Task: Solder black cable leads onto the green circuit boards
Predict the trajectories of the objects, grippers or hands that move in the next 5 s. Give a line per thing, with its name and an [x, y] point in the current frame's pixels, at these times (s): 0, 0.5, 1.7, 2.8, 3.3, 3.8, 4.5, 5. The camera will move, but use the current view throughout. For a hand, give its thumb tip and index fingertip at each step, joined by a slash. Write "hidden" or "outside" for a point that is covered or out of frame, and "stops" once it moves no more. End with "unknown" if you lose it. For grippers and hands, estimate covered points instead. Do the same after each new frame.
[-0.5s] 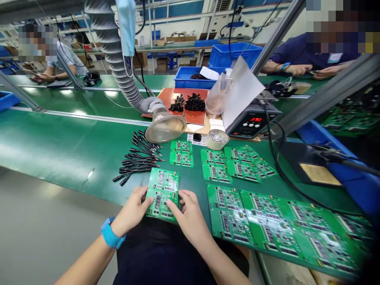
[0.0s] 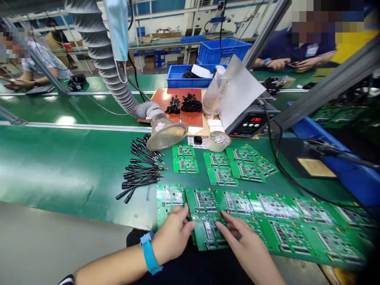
green circuit board panel: [207, 219] [202, 213] stops
stack of green circuit board panels: [207, 217] [250, 190] hidden [254, 157] stops
soldering iron: [344, 156] [344, 156] [344, 156] hidden hidden hidden [224, 220] [224, 221]
small bunch of black cable leads: hidden hidden [134, 189] [137, 179] [150, 181] [170, 196] [173, 195] [174, 195]
left hand: [195, 223]/[197, 211] [200, 229]/[199, 211] [175, 245]/[180, 214] [138, 182]/[144, 171] [156, 182]/[162, 176] [172, 193]/[175, 191] stops
right hand: [220, 223]/[221, 211] [271, 200]/[266, 196] unknown

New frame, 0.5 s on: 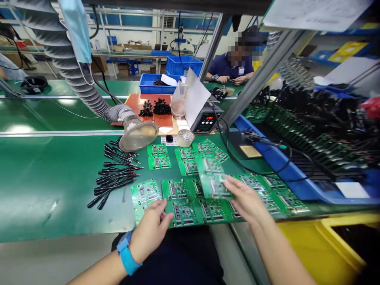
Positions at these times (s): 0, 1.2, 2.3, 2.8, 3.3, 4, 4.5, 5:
stack of green circuit board panels: [212, 176] hidden [214, 150] stops
soldering iron: [268, 142] [268, 142] hidden hidden hidden [194, 205] stops
small bunch of black cable leads: hidden [107, 191] [109, 179] [123, 177] [145, 192] [149, 190] stops
left hand: [172, 214]/[172, 200] [152, 237]/[155, 206] [111, 182]/[116, 170] [129, 178]/[135, 172] [147, 188]/[150, 187] stops

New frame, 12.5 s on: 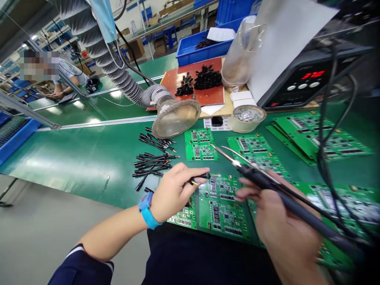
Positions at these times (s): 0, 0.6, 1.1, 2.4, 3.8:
soldering iron: [282, 198] [278, 213] [267, 207] [250, 221] [250, 217]
small bunch of black cable leads: [196, 179] [212, 196] [209, 185] [181, 196] [181, 193]
left hand: [200, 180]/[207, 167] [222, 193]/[231, 181] [218, 181]/[220, 177] [186, 194]/[188, 191] [184, 195]/[188, 193]
right hand: [255, 185]/[261, 167] [235, 191]/[244, 178] [233, 184]/[249, 176] [230, 207]/[232, 218] [231, 204]/[233, 212]

